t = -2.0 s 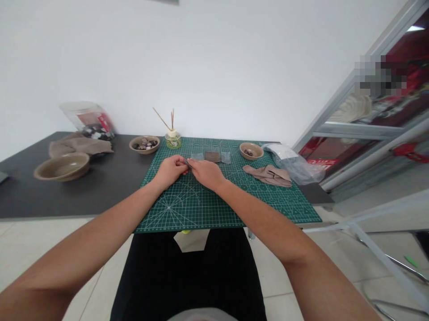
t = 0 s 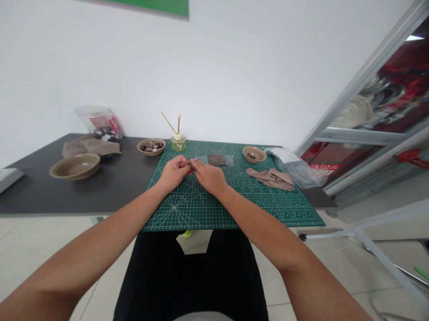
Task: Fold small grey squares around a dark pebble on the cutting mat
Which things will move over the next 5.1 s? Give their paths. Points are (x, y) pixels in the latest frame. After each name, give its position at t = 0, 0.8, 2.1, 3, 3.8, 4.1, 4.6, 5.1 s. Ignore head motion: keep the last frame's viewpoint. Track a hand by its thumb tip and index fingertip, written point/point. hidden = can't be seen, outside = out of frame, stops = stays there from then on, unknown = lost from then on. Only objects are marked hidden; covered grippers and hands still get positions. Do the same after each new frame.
small grey sandpaper square: hidden hidden (194, 162) (196, 161) (201, 166) stops
right hand: (196, 171)/(190, 160) (197, 171)/(191, 160) (197, 171)/(192, 160) (199, 170)/(194, 160) (197, 168)/(196, 166) (196, 169)/(197, 167) (196, 169)/(199, 168) (196, 169)/(200, 170)

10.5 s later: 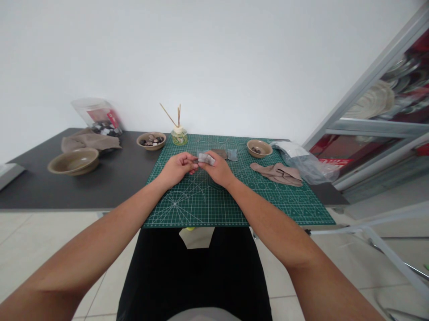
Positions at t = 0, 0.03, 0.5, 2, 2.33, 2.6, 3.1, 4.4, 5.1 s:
small grey sandpaper square: (206, 159) (206, 159) (205, 159) (205, 161) (206, 160) (207, 160) (207, 158) (197, 175) (198, 176)
right hand: (198, 163)/(202, 162) (198, 163)/(202, 162) (198, 164)/(202, 162) (198, 167)/(203, 163) (198, 167)/(202, 163) (197, 167)/(202, 163) (200, 163)/(204, 161) (196, 173)/(197, 169) (196, 171)/(197, 166)

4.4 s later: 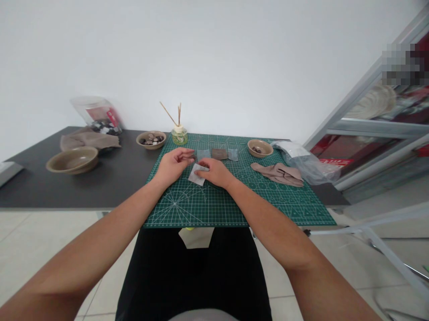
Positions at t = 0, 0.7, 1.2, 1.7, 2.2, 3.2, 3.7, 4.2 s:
dark pebble: (192, 156) (196, 165) (199, 170) stops
left hand: (195, 161)/(194, 155) (193, 167)/(195, 165) (198, 178)/(199, 172) (194, 175)/(196, 170) stops
right hand: (196, 173)/(197, 168) (196, 170)/(197, 165) (201, 174)/(199, 171) (200, 175)/(199, 175) stops

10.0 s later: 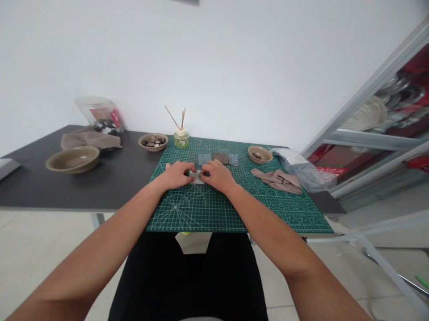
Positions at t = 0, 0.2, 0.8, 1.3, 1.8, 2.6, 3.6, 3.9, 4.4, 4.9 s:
small grey sandpaper square: (196, 178) (196, 178) (196, 178) (195, 178) (196, 178) (194, 177) (196, 176) (197, 175) (200, 169) (203, 165)
dark pebble: (198, 172) (198, 172) (198, 172) (197, 172) (198, 172) (196, 172) (193, 167) (188, 162) (186, 160) (185, 159)
left hand: (193, 179)/(194, 174) (193, 179)/(194, 174) (193, 178)/(194, 174) (193, 178)/(194, 174) (193, 179)/(194, 174) (194, 178)/(195, 175) (194, 170)/(192, 168) (190, 163)/(188, 160) (189, 162)/(185, 157) (188, 160)/(186, 157)
right hand: (201, 175)/(203, 176) (200, 175)/(202, 177) (200, 175)/(202, 177) (199, 175)/(202, 177) (200, 175)/(203, 176) (197, 178)/(200, 179) (200, 181)/(200, 171) (201, 176)/(203, 169) (200, 172)/(201, 172) (202, 167)/(204, 169)

